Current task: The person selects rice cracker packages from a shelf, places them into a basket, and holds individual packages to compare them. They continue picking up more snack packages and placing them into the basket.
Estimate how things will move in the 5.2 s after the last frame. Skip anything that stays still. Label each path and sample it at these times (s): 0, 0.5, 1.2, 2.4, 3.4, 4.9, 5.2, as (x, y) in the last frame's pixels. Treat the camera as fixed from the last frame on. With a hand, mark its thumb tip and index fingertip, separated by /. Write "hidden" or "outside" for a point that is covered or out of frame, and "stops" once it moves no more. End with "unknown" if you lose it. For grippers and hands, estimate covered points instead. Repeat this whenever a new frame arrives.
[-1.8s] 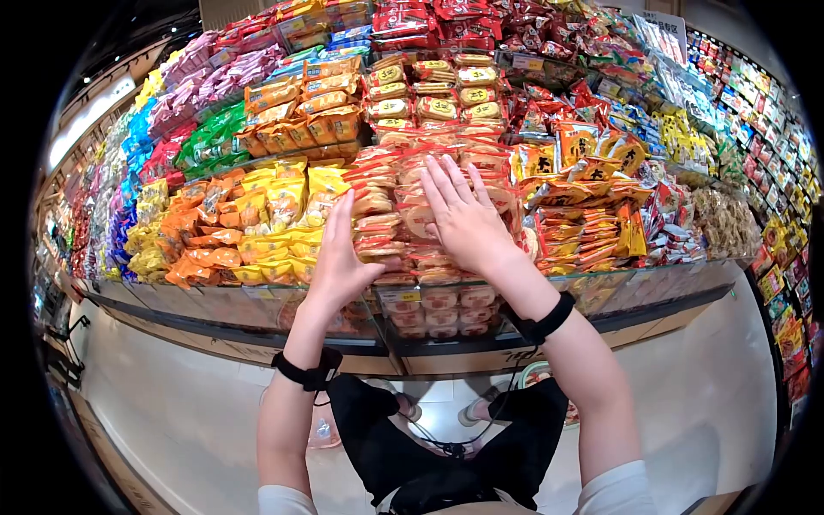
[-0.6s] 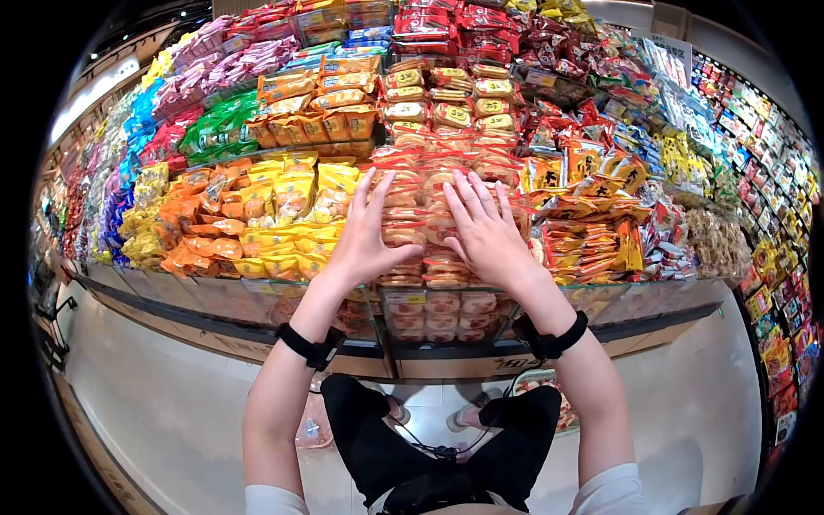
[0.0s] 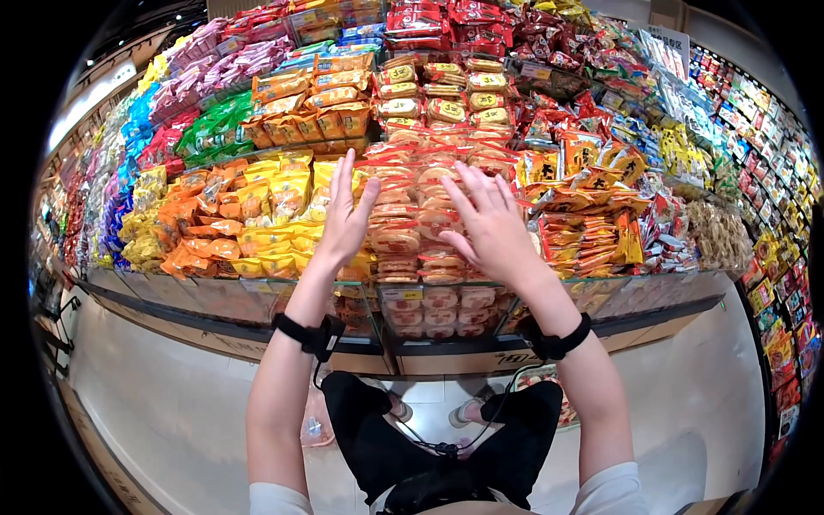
stack of red-trimmed rice cracker packs: hidden hidden hidden hidden (546, 389) (511, 369) (496, 363)
left hand: (381, 182)/(346, 148) (393, 182)/(368, 151) (405, 255)/(390, 214) (396, 390)/(392, 386) (388, 394)/(389, 392) (514, 392)/(498, 347) (498, 397)/(489, 343)
right hand: (448, 227)/(450, 175) (443, 227)/(442, 176) (578, 272)/(606, 233) (539, 404)/(556, 408) (545, 379)/(565, 381) (531, 381)/(533, 341) (513, 387)/(512, 328)

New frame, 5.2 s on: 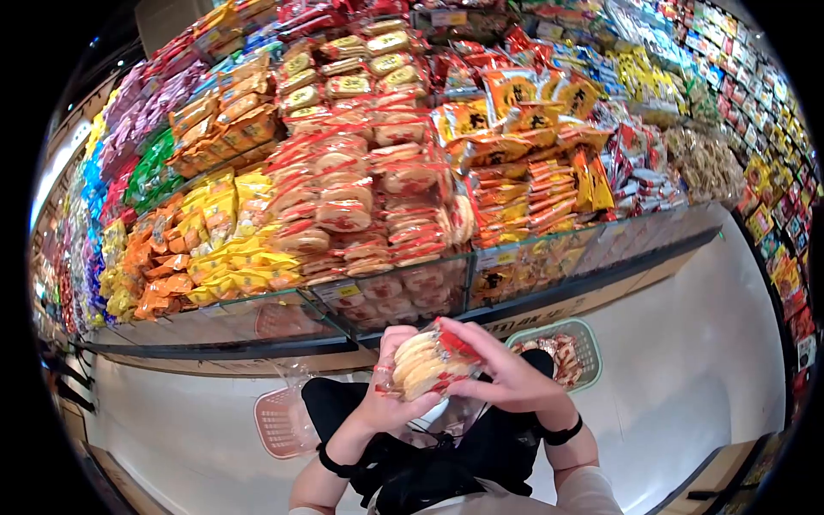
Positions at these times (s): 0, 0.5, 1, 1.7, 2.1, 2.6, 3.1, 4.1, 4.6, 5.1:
stack of red-trimmed rice cracker packs: (429, 362) (494, 195) (395, 182) (395, 183) (398, 179) (395, 184) (400, 184) (404, 187) (395, 189) (395, 187)
left hand: (441, 398)/(421, 337) (392, 187)/(404, 173) (359, 159)/(386, 144) (393, 197)/(380, 139) (391, 206)/(375, 140) (388, 209)/(377, 153) (385, 213)/(376, 151) (355, 245)/(349, 182) (360, 219)/(356, 173) (358, 226)/(353, 174)
right hand: (448, 389)/(439, 320) (502, 222)/(513, 151) (411, 197)/(391, 144) (408, 207)/(397, 145) (416, 208)/(405, 152) (417, 209)/(402, 182) (430, 213)/(418, 169) (437, 238)/(436, 189) (417, 192)/(403, 183) (426, 206)/(405, 181)

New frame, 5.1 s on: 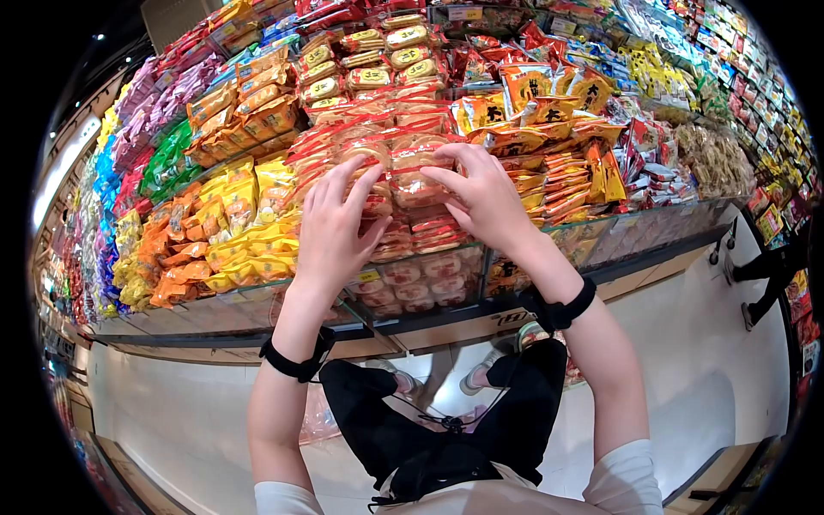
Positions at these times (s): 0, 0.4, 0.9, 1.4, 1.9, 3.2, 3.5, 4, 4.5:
small stack of red-trimmed rice cracker packs: hidden hidden hidden hidden (552, 361) (463, 345) (451, 322) (436, 200) (428, 204)
left hand: (383, 212)/(380, 162) (390, 220)/(384, 167) (390, 359)/(391, 352) (382, 383)/(379, 378) (390, 381)/(389, 377) (453, 355)/(444, 328) (454, 342)/(436, 304) (403, 204)/(418, 173) (405, 197)/(396, 189)
right hand: (448, 194)/(428, 169) (460, 206)/(457, 167) (606, 334)/(609, 332) (526, 348)/(544, 339) (547, 358)/(556, 352) (470, 354)/(482, 328) (455, 342)/(465, 275) (463, 212)/(447, 172) (459, 214)/(447, 194)

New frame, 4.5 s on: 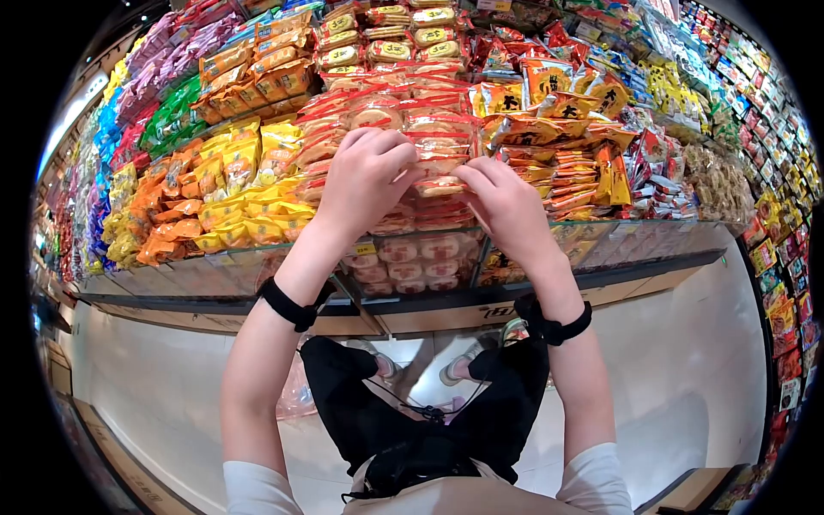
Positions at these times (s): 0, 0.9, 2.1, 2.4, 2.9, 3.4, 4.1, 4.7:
single rice cracker pack: hidden hidden (469, 189) (485, 213) (456, 239) (456, 245) hidden hidden
left hand: (417, 168)/(409, 158) (388, 182)/(428, 140) (422, 185)/(431, 165) (425, 174)/(428, 158) (423, 169)/(415, 158) (429, 181)/(422, 174) (388, 197)/(391, 187) (424, 236)/(427, 214)
right hand: (469, 193)/(461, 171) (458, 183)/(456, 158) (494, 200)/(492, 176) (509, 228)/(512, 204) (466, 240)/(462, 221) (467, 242)/(461, 223) (483, 196)/(474, 171) (464, 195)/(455, 175)

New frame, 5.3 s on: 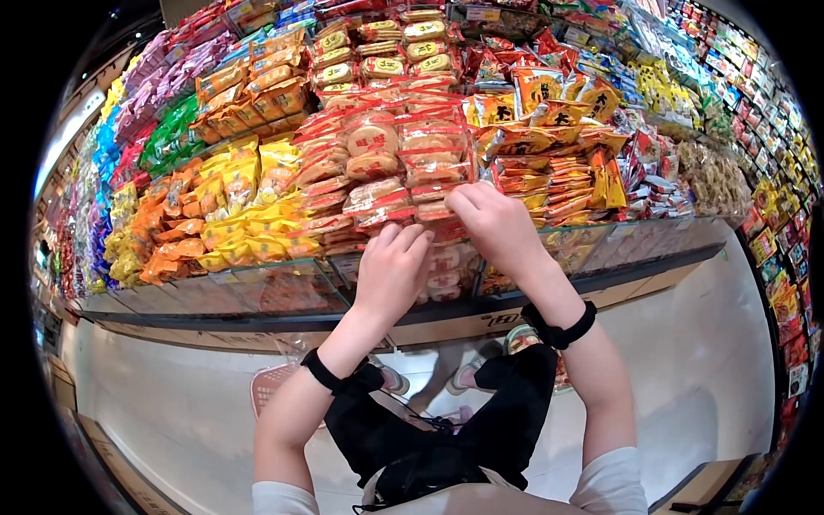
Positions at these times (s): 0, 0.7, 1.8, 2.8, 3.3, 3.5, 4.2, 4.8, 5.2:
small stack of red-trimmed rice cracker packs: (431, 202) (440, 181) stops
round rice cracker pack: hidden hidden hidden hidden hidden hidden hidden (590, 362) (526, 359)
left hand: (426, 246)/(429, 231) (350, 184)/(352, 169) (328, 214)/(326, 176) (329, 283)/(320, 256) (341, 374)/(338, 372) (344, 373)/(341, 371) (363, 370)/(358, 366) (425, 350)/(425, 344) (501, 376)/(502, 351)
right hand: (466, 211)/(463, 200) (404, 210)/(390, 189) (400, 266)/(398, 223) (592, 305)/(600, 292) (525, 371)/(535, 361) (527, 364)/(534, 350) (523, 368)/(523, 363) (587, 360)/(584, 368) (523, 370)/(522, 354)

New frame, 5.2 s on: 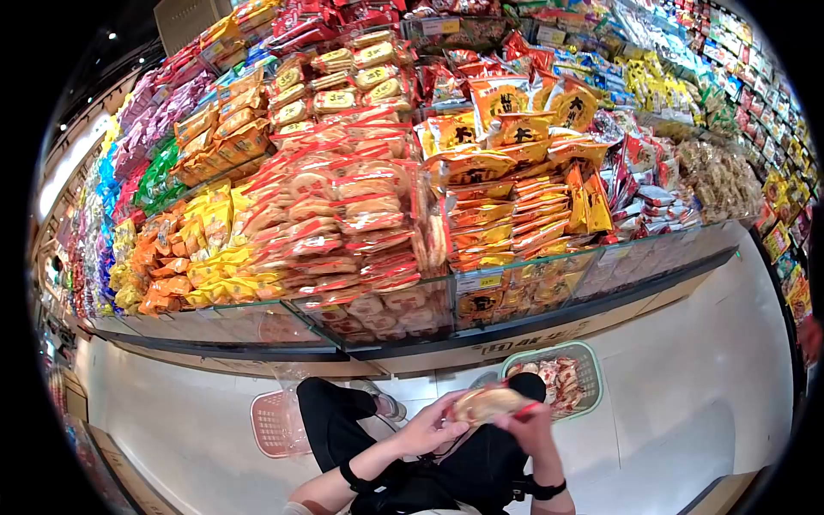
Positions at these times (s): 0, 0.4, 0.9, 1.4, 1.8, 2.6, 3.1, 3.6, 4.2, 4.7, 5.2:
round rice cracker pack: (496, 403) (455, 363) (438, 89) (418, 123) (412, 126) (435, 112) (418, 131) hidden hidden hidden hidden
round rice cracker pack with red label: (471, 409) (364, 401) (354, 389) (349, 388) (354, 386) (355, 388) (357, 387) (360, 383) (360, 382) (349, 381) (348, 344)
left hand: (465, 422)/(470, 395) (362, 400)/(371, 393) (351, 387)/(357, 383) (345, 383)/(351, 380) (349, 381)/(356, 378) (350, 385)/(357, 380) (354, 381)/(361, 377) (355, 377)/(361, 373) (355, 377)/(363, 377) (353, 386)/(353, 372) (339, 358)/(333, 328)
right hand: (492, 415)/(493, 397) (451, 377)/(455, 359) (440, 81)/(457, 80) (420, 115)/(433, 113) (415, 118)/(422, 112) (450, 99)/(446, 95) (432, 113)/(428, 109) (393, 107)/(403, 93) (405, 123)/(413, 110) (418, 85)/(446, 80) (360, 362)/(353, 315)

